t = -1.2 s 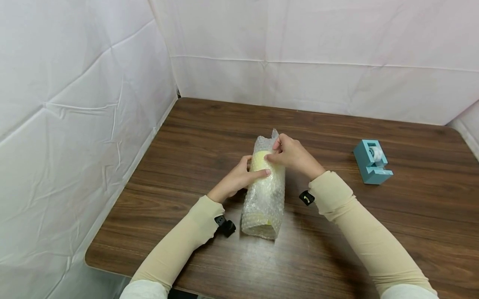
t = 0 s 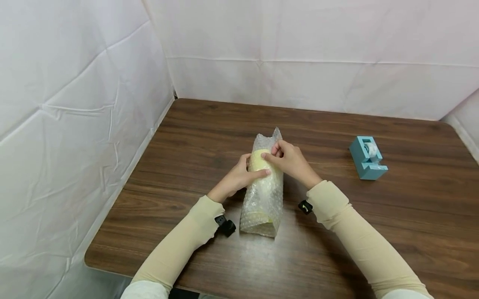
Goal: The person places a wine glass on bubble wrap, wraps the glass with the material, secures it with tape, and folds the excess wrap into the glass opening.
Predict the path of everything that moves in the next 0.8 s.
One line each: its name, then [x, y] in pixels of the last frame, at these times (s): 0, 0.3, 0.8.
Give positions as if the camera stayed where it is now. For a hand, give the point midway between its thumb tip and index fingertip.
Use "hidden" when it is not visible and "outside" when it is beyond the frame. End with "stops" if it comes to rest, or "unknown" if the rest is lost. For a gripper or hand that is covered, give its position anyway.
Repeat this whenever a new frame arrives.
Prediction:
yellow wine glass in bubble wrap: [263, 183] [264, 182] [275, 169]
left hand: [262, 161] [261, 161] [270, 150]
right hand: [269, 155] [279, 150] [291, 142]

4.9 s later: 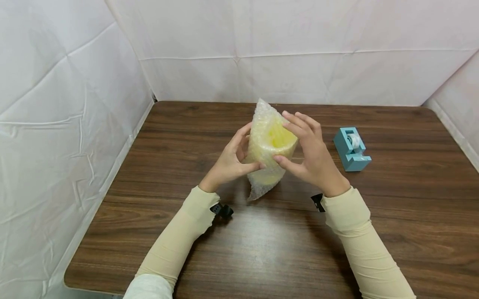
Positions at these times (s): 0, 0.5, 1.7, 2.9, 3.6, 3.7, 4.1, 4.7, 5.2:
yellow wine glass in bubble wrap: [269, 152] [269, 154] [272, 153] [272, 155] [273, 154] [273, 154] [272, 154] [264, 146] [264, 134]
left hand: [262, 144] [264, 145] [265, 146] [266, 156] [267, 153] [266, 147] [264, 146] [256, 138] [258, 127]
right hand: [280, 140] [277, 148] [279, 141] [277, 143] [278, 141] [279, 141] [278, 141] [279, 134] [277, 123]

